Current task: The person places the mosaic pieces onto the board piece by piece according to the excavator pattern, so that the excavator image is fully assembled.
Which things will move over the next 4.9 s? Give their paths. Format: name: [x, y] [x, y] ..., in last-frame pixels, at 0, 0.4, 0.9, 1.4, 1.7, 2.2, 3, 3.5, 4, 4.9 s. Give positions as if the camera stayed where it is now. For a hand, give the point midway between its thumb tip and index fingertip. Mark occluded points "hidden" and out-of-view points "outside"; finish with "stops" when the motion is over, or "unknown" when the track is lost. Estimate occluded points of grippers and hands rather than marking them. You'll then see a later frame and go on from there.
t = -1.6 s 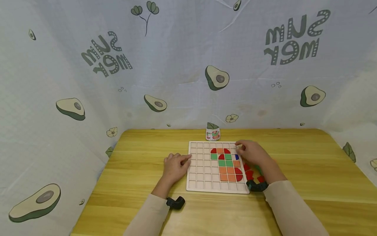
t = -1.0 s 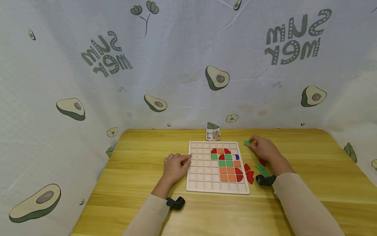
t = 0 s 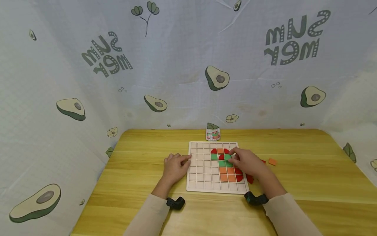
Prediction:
green square tile: [227, 157] [217, 163] stops
red quarter-circle tile: [247, 168] [247, 168] [247, 168] [247, 168] [247, 168] [247, 168] [230, 169] [216, 171] stops
right hand: [236, 160] [225, 165] [222, 165] [240, 163] [253, 166] [254, 169] [238, 173] [224, 174] [222, 172] [231, 170]

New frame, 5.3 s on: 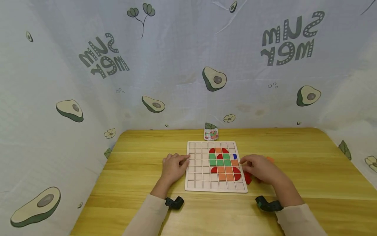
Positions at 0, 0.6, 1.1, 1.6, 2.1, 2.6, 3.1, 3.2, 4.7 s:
red quarter-circle tile: [247, 174] [248, 175] [251, 174] [251, 172] [248, 171] [248, 170] [220, 174] [215, 176] [214, 177]
right hand: [248, 169] [255, 177] [258, 171] [258, 176] [255, 176] [255, 174] [229, 179] [224, 181] [255, 169]

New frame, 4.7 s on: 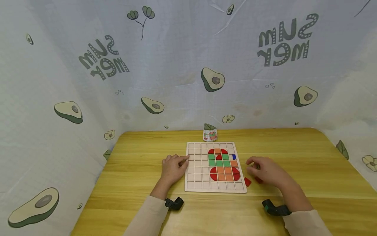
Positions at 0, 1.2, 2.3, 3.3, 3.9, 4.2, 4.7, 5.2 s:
orange square tile: hidden [264, 159] [222, 161] [209, 158] [204, 157] stops
right hand: [254, 169] [274, 162] [230, 164] [217, 162] [212, 159] [212, 158] [220, 163] [244, 163]

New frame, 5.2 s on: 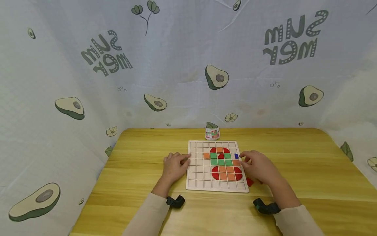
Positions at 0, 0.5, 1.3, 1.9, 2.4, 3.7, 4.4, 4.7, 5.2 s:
green square tile: [259, 166] [258, 166] [241, 161] [213, 161] [201, 159] [199, 155] stops
right hand: [247, 163] [267, 170] [249, 166] [220, 165] [208, 161] [214, 157] [260, 159] [272, 160] [263, 161]

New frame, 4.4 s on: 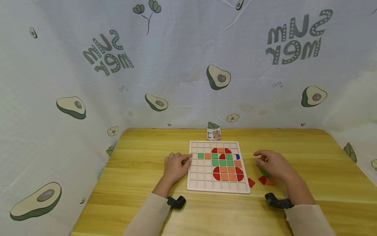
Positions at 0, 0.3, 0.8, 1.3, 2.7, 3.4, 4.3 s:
red quarter-circle tile: [262, 161] [262, 161] [258, 160] [256, 159] [199, 157] [194, 156] [194, 156]
right hand: [262, 160] [274, 161] [265, 161] [264, 162] [206, 159] [201, 158] [218, 158]

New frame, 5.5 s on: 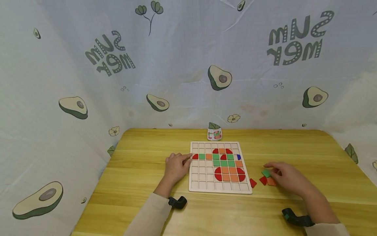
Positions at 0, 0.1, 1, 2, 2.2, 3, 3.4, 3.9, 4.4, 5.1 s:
green square tile: [266, 173] [266, 173] [257, 167] [206, 165] [199, 164] [195, 162] stops
orange square tile: [272, 182] [272, 182] [272, 182] [272, 182] [272, 182] [272, 182] [272, 182] [272, 182] [272, 181] [265, 178]
right hand: [275, 172] [275, 174] [266, 171] [215, 168] [208, 167] [204, 163] [223, 164] [253, 172] [275, 186] [270, 182]

